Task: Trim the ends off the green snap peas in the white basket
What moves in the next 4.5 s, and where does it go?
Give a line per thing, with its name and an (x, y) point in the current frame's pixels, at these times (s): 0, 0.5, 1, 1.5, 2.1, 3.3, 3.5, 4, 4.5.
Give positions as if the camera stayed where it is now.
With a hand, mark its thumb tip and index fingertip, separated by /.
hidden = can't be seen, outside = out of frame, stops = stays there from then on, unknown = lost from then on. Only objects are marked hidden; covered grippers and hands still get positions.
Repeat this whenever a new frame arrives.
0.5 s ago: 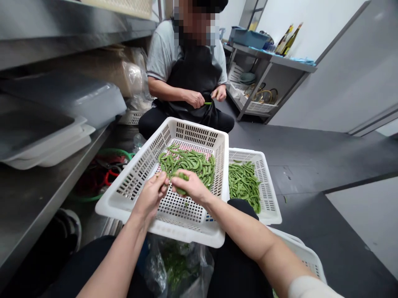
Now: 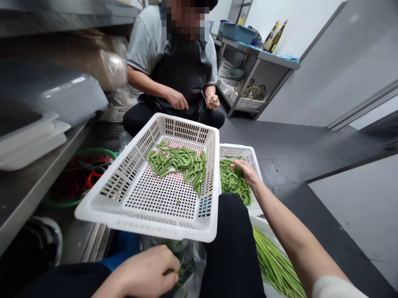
green snap pea: hidden (193, 186) (162, 179) (164, 188) (172, 174) (151, 191) (142, 184) (154, 180) (161, 174)
green snap pea: hidden hidden (174, 191) (166, 199) (157, 210) stops
right hand: (233, 160)/(234, 161) (198, 188)/(195, 185) (167, 184)/(168, 182) (167, 189)/(162, 187) (173, 165)/(177, 166) (153, 198)/(153, 195) (148, 190)/(149, 186) (157, 186)/(160, 183) (161, 165)/(171, 164)

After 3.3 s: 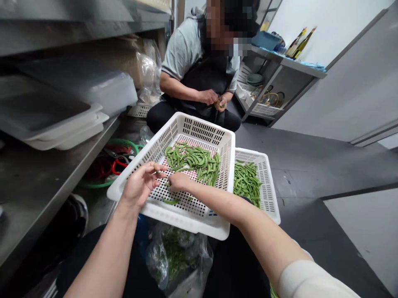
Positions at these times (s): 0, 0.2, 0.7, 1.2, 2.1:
green snap pea: (169, 183) (165, 175) (177, 172) (185, 168) (181, 178)
left hand: (158, 168)/(157, 170) (160, 172)/(157, 180) (176, 175)/(172, 179) (179, 179)/(176, 183) (182, 179)/(177, 188)
right hand: (170, 190)/(170, 187) (168, 181)/(168, 178) (178, 178)/(181, 176) (186, 159)/(192, 160) (179, 187)/(184, 187)

